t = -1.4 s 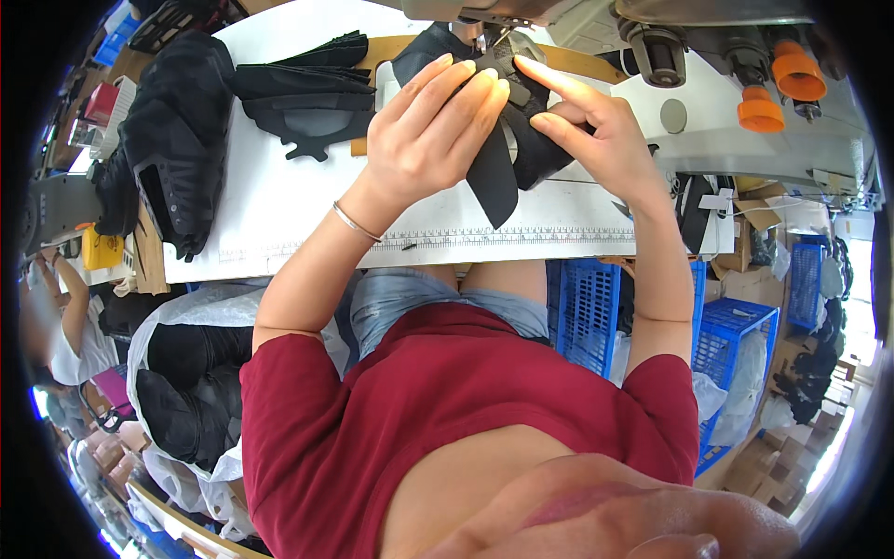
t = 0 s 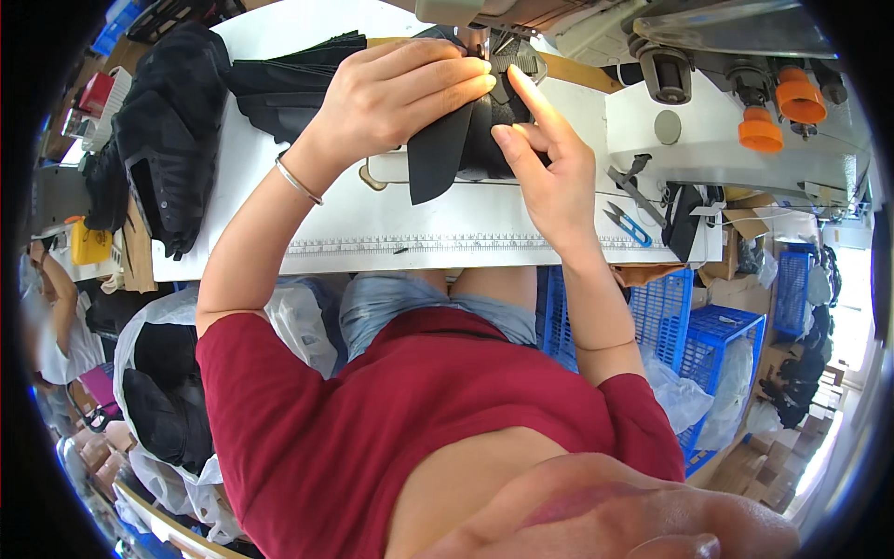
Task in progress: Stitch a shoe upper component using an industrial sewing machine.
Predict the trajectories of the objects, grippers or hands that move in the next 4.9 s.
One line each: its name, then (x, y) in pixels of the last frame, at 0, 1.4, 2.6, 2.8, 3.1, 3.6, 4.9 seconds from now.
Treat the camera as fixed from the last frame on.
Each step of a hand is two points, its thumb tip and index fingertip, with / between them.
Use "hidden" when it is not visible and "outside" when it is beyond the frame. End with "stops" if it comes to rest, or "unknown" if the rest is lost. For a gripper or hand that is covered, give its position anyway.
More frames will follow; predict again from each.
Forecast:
black shoe upper with heel tab: (472, 119) (485, 97) (491, 94) (487, 87) (496, 89) (497, 87) (485, 105)
left hand: (442, 99)/(478, 77) (454, 109)/(473, 84) (457, 103)/(481, 79) (472, 112)/(479, 83) (477, 113)/(482, 89) (470, 106)/(478, 85) (450, 94)/(464, 73)
right hand: (489, 134)/(509, 74) (474, 131)/(512, 69) (465, 133)/(504, 70) (478, 134)/(505, 72) (533, 109)/(526, 70) (533, 97)/(514, 72) (519, 101)/(505, 77)

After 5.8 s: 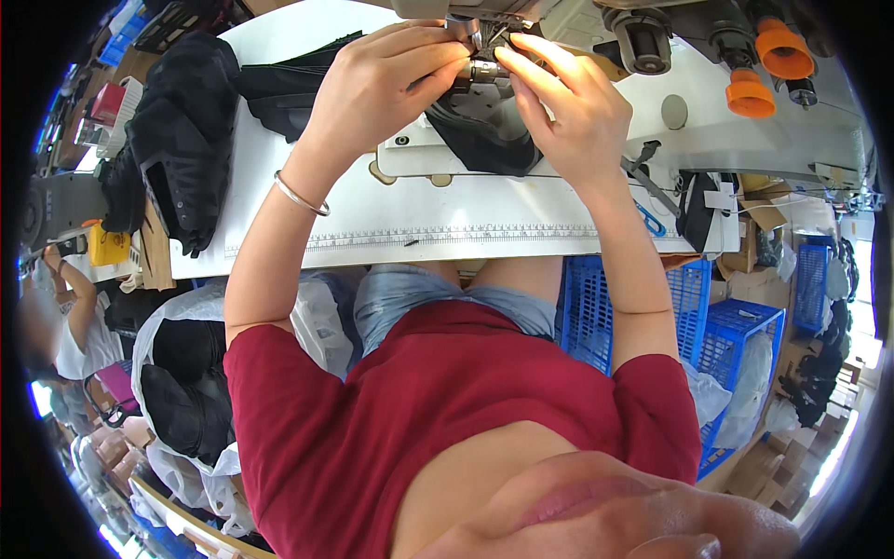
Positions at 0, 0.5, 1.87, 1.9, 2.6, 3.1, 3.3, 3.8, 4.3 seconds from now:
black shoe upper with heel tab: (478, 109) (459, 112) (487, 94) (488, 95) (485, 94) (484, 94) (484, 94) (485, 89) (495, 87)
left hand: (450, 69)/(455, 49) (422, 52)/(434, 36) (428, 92)/(460, 62) (428, 92)/(460, 60) (420, 81)/(456, 58) (418, 84)/(456, 57) (420, 85)/(459, 58) (446, 109)/(453, 66) (502, 123)/(482, 82)
right hand: (518, 83)/(501, 55) (515, 94)/(509, 65) (512, 86)/(500, 58) (513, 85)/(501, 56) (510, 83)/(496, 56) (507, 82)/(495, 56) (508, 82)/(496, 56) (493, 120)/(496, 80) (535, 78)/(525, 56)

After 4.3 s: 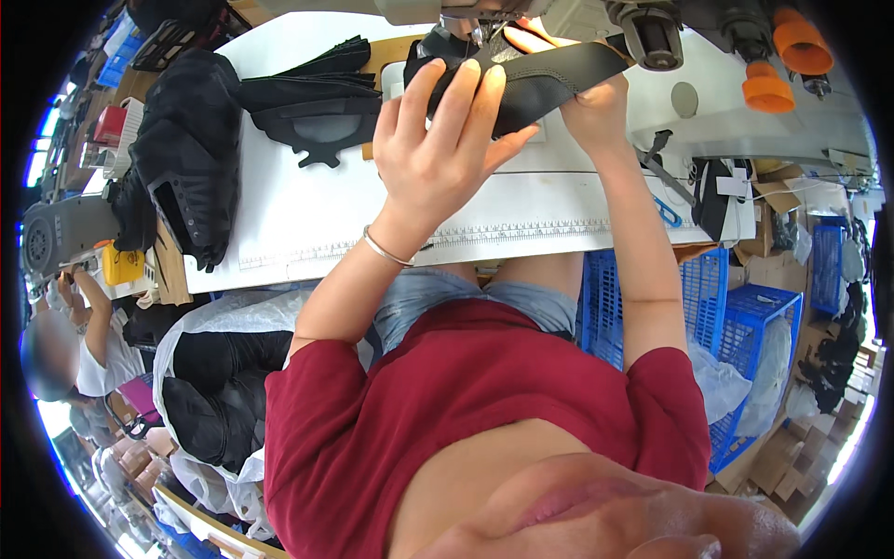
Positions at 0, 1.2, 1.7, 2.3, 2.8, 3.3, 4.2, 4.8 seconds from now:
black shoe upper with heel tab: (503, 84) (501, 72) (510, 70) (498, 67) (508, 73) (507, 86) (506, 104) (505, 109)
left hand: (513, 121)/(489, 81) (526, 111)/(503, 77) (514, 114)/(495, 75) (487, 105)/(490, 85) (480, 99)/(484, 77) (469, 100)/(481, 68) (456, 98)/(476, 73) (453, 86)/(470, 67)
right hand: (543, 72)/(531, 51) (568, 53)/(553, 38) (571, 65)/(568, 39) (558, 93)/(528, 57) (559, 110)/(517, 60) (531, 122)/(514, 67) (513, 143)/(512, 85) (520, 147)/(522, 98)

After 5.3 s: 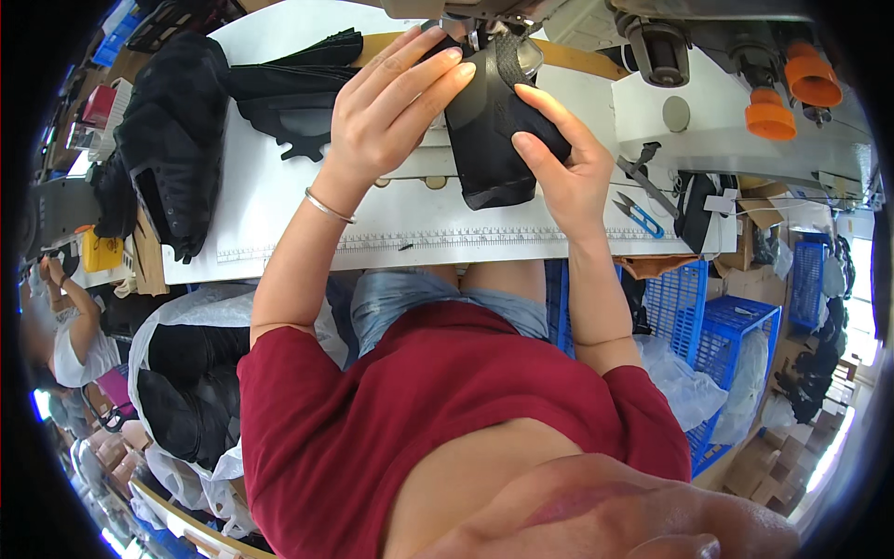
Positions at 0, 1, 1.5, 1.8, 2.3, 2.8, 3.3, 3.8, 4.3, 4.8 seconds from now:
black shoe upper with heel tab: (496, 112) (503, 107) (507, 84) (506, 76) (508, 66) (528, 80) (428, 31) (281, 152) (310, 221) (326, 249)
short steel ruler: (650, 187) (650, 187) (650, 187) (650, 187) (650, 187) (650, 187) (650, 187) (650, 187) (640, 204) (452, 284)
left hand: (438, 90)/(460, 69) (427, 80)/(454, 60) (428, 68)/(453, 47) (421, 66)/(456, 51) (440, 77)/(473, 54) (450, 77)/(463, 53) (349, 11)/(407, 23) (240, 175)/(240, 127) (312, 237)/(299, 187) (337, 265)/(321, 227)
right hand: (510, 138)/(513, 89) (516, 94)/(517, 51) (468, 142)/(497, 77) (511, 129)/(498, 72) (542, 97)/(522, 47) (549, 71)/(524, 32) (533, 67)/(530, 25) (647, 185)/(654, 178) (661, 212)/(664, 198) (464, 265)/(457, 237)

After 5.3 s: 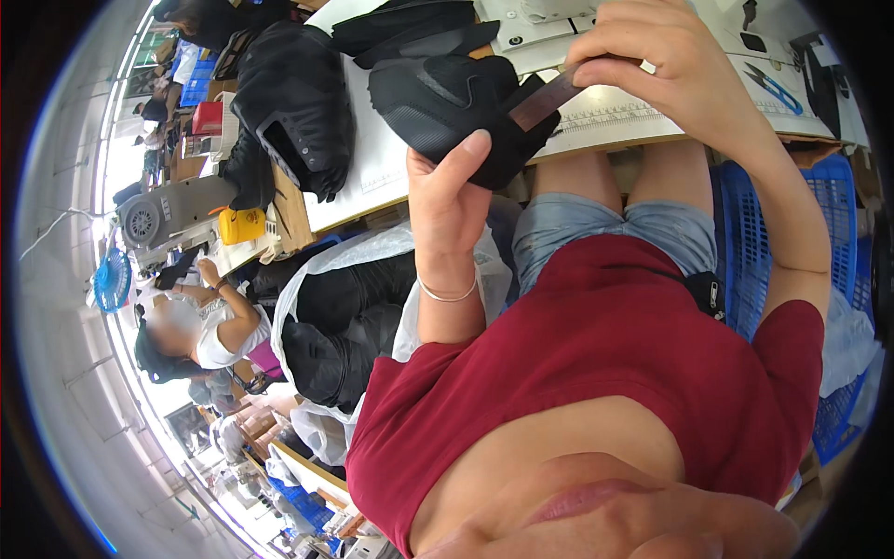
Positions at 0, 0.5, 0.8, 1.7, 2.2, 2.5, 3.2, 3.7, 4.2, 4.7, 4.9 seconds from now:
black shoe upper with heel tab: (458, 115) (459, 125) (460, 125) (470, 115) (490, 117) (522, 111) (536, 99) (548, 120) (527, 117) (526, 109) (534, 112)
short steel ruler: (566, 88) (568, 100) (572, 103) (578, 101) (633, 94) (651, 96) (599, 101) (584, 62) (584, 73) (629, 81) (623, 111)
left hand: (474, 139)/(456, 92) (470, 155)/(453, 94) (470, 159)/(452, 97) (488, 136)/(472, 98) (505, 140)/(489, 96) (509, 144)/(532, 97) (542, 137)/(509, 124) (539, 134)/(527, 136) (524, 126)/(536, 96) (547, 119)/(541, 95) (558, 121)/(553, 99)
right hand: (597, 100)/(581, 76) (583, 103)/(567, 76) (583, 106)/(568, 78) (540, 118)/(559, 122) (557, 110)/(577, 132) (567, 119)/(578, 136) (556, 122)/(565, 112) (559, 109)/(557, 100) (559, 104)/(564, 93) (589, 104)/(600, 109) (614, 104)/(608, 92)

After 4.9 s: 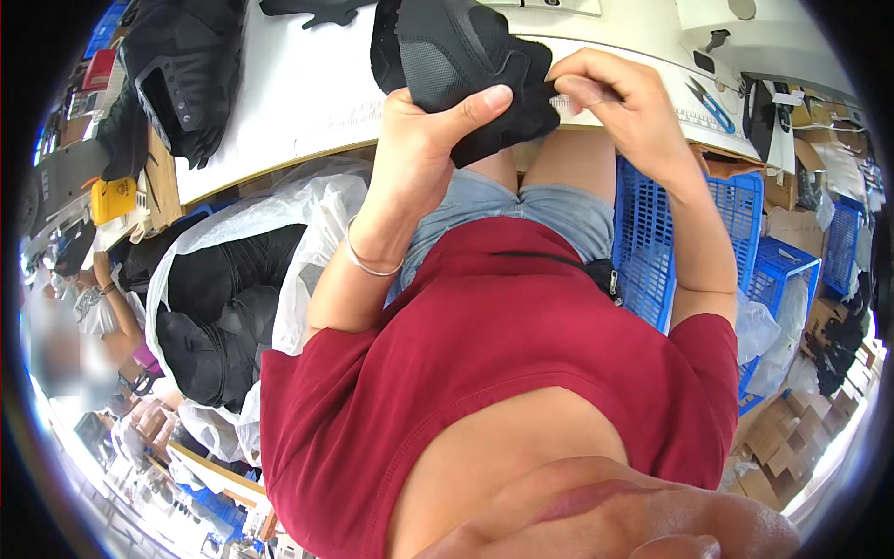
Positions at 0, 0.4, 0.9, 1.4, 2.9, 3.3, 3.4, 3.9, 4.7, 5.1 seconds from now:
black shoe upper with heel tab: (464, 77) (465, 72) (468, 77) (476, 86) (476, 99) (465, 93) (473, 96) (459, 89) (479, 103) (483, 107)
short steel ruler: (587, 98) (583, 98) (575, 98) (571, 109) (646, 151) (616, 145) (614, 146) (658, 121) (597, 125) (593, 133)
left hand: (493, 92)/(489, 67) (491, 81)/(488, 58) (483, 88)/(484, 61) (456, 110)/(480, 61) (497, 117)/(491, 85) (492, 101)/(496, 76) (496, 105)/(505, 85) (483, 94)/(494, 69) (447, 111)/(504, 78) (443, 116)/(506, 83)
right hand: (561, 87)/(555, 72) (596, 100)/(596, 82) (590, 98)/(594, 85) (580, 115)/(593, 93) (564, 119)/(566, 129) (572, 109)/(569, 104) (576, 124)/(563, 114) (638, 105)/(638, 85) (607, 128)/(614, 116) (597, 143)/(614, 122)

